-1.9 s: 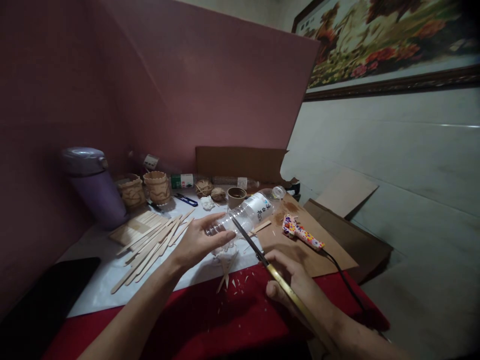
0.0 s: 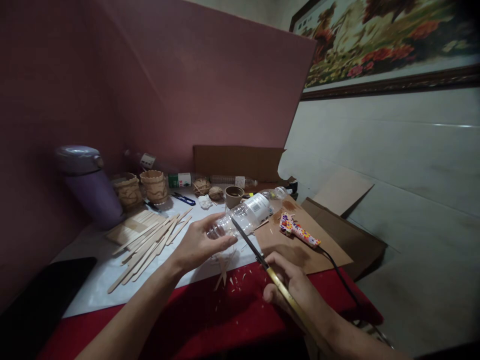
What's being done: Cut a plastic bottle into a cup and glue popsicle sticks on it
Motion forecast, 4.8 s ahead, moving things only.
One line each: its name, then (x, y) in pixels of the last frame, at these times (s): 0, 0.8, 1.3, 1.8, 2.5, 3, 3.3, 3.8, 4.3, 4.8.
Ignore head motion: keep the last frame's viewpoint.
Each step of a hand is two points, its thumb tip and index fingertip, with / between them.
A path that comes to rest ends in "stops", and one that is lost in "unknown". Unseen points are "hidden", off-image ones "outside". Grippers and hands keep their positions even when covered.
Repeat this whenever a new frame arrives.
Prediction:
clear plastic bottle's labelled top: (257, 208) (260, 208) (260, 209) (264, 208) (265, 209) (264, 208) (264, 208) (267, 206) (262, 206) (259, 204)
left hand: (237, 237)/(230, 217) (237, 237)/(236, 219) (239, 238)/(237, 219) (227, 227)/(229, 215) (240, 239)/(236, 218) (241, 239)/(235, 217) (241, 239)/(234, 217) (240, 239)/(230, 211) (238, 234)/(231, 214) (241, 237)/(232, 217)
right hand: (261, 289)/(264, 274) (261, 303)/(266, 279) (260, 291)/(263, 277) (258, 305)/(268, 285) (263, 302)/(264, 280) (262, 298)/(266, 282) (255, 297)/(265, 283) (276, 311)/(264, 277) (266, 301)/(262, 274) (256, 291)/(262, 274)

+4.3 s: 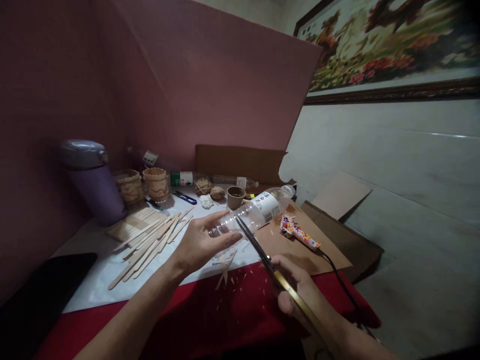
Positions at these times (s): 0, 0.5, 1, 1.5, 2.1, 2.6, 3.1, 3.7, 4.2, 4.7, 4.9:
left hand: (242, 233)/(234, 214) (245, 236)/(235, 217) (244, 236)/(232, 213) (244, 239)/(233, 214) (242, 239)/(232, 212) (242, 245)/(233, 212) (244, 245)/(233, 210) (242, 240)/(235, 214) (242, 240)/(235, 211) (240, 238)/(233, 207) (242, 242)/(235, 207)
right hand: (269, 300)/(264, 274) (260, 290)/(264, 274) (263, 294)/(266, 277) (259, 293)/(267, 279) (261, 296)/(267, 281) (264, 294)/(264, 273) (257, 292)/(263, 277) (265, 299)/(265, 277) (262, 298)/(267, 281) (263, 297)/(271, 280) (262, 294)/(270, 273)

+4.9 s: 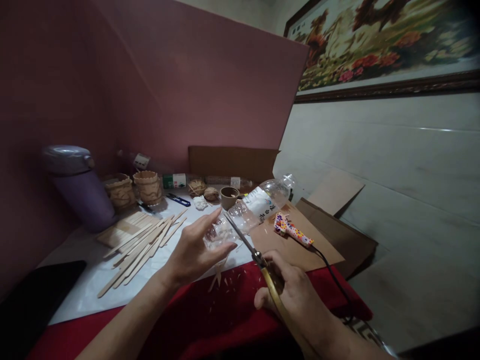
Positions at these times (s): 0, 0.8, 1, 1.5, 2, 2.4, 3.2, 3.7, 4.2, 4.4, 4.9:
gold-handled scissors: (261, 265) (258, 262) (258, 253) (256, 244) (254, 243) (237, 247) (234, 255) stops
clear plastic bottle's cup-shaped bottom: (218, 232) (218, 232) (212, 226) (204, 214) (194, 215) (202, 215) (213, 226) (218, 230) (217, 226) (219, 228) (222, 231)
clear plastic bottle's labelled top: (259, 203) (258, 208) (249, 226) hidden hidden hidden hidden hidden hidden hidden hidden
left hand: (233, 243)/(225, 208) (230, 245)/(225, 206) (226, 239)/(218, 203) (210, 222)/(202, 192) (202, 208)/(188, 190) (216, 225)/(197, 200) (224, 240)/(216, 208) (227, 248)/(226, 215) (218, 238)/(214, 205) (219, 239)/(216, 206) (220, 243)/(222, 211)
right hand: (254, 294)/(261, 273) (251, 285)/(255, 271) (248, 275)/(257, 264) (243, 261)/(251, 251) (263, 255)/(253, 249) (235, 250)/(237, 247) (229, 191)/(233, 202) (226, 209)/(231, 216) (239, 206)/(234, 201) (241, 202)/(233, 203) (239, 202)/(240, 209)

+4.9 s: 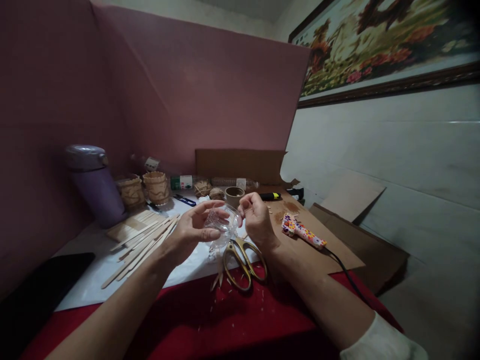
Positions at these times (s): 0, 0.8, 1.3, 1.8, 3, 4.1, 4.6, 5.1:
gold-handled scissors: (239, 254) (239, 254) (239, 254) (239, 254) (239, 254) (239, 254) (241, 238) (279, 230)
clear plastic bottle's cup-shaped bottom: (222, 223) (219, 218) (221, 215) (222, 217) (224, 214) (203, 206) (206, 210) (210, 213)
left hand: (219, 234)/(223, 204) (211, 210)/(210, 212) (206, 205)/(210, 207) (208, 211)/(205, 224) (207, 209)/(207, 222) (217, 212)/(203, 194) (214, 219)/(211, 197) (218, 222)/(214, 201)
right hand: (240, 196)/(243, 204) (212, 236)/(228, 234) (215, 228)/(229, 230) (215, 229)/(228, 230) (214, 228)/(224, 201) (231, 223)/(236, 228) (243, 252)/(244, 244) (267, 241)/(271, 246)

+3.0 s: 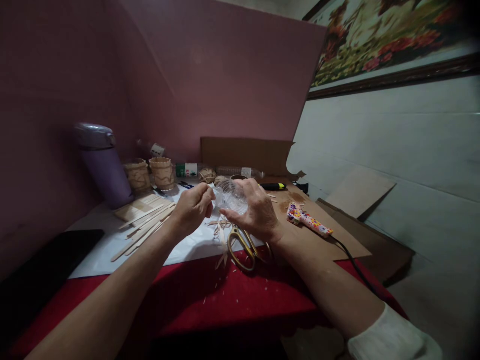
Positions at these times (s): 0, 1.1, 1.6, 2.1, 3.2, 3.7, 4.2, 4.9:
gold-handled scissors: (245, 244) (245, 244) (244, 221) (287, 211) (268, 214) (267, 208) (267, 212) (259, 177)
clear plastic bottle's cup-shaped bottom: (229, 196) (209, 187) (212, 190) (217, 192) (220, 199) (219, 202) (221, 205) (230, 205)
left hand: (213, 191)/(213, 203) (224, 192)/(209, 176) (221, 197)/(217, 179) (224, 200)/(220, 182) (231, 209)/(223, 186) (226, 206)/(229, 188) (223, 204)/(232, 190) (245, 225)/(232, 192)
right hand: (219, 209)/(230, 184) (236, 206)/(241, 211) (248, 233)/(249, 226) (275, 217)/(277, 226) (249, 230)/(257, 230) (251, 225)/(254, 220) (252, 228)/(259, 229) (244, 195)/(248, 178)

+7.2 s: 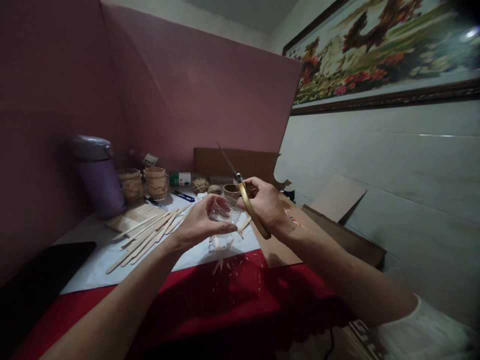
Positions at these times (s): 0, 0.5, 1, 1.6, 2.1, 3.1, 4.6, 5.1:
gold-handled scissors: (242, 189) (255, 214) (256, 216) (257, 219) (259, 210) (239, 194) (255, 211) (257, 215)
clear plastic bottle's cup-shaped bottom: (227, 213) (217, 210) (217, 211) (216, 212) (222, 207) (225, 217) (215, 208) (215, 210)
left hand: (237, 228)/(226, 202) (228, 217)/(225, 197) (227, 214)/(222, 199) (227, 214)/(223, 200) (231, 223)/(225, 190) (220, 196)/(229, 200) (227, 212)/(220, 193) (227, 213)/(221, 194)
right hand: (235, 199)/(238, 189) (248, 224)/(252, 227) (247, 228)/(247, 229) (246, 233)/(249, 234) (245, 215)/(251, 221) (237, 211)/(233, 198) (246, 225)/(256, 228) (244, 228)/(251, 228)

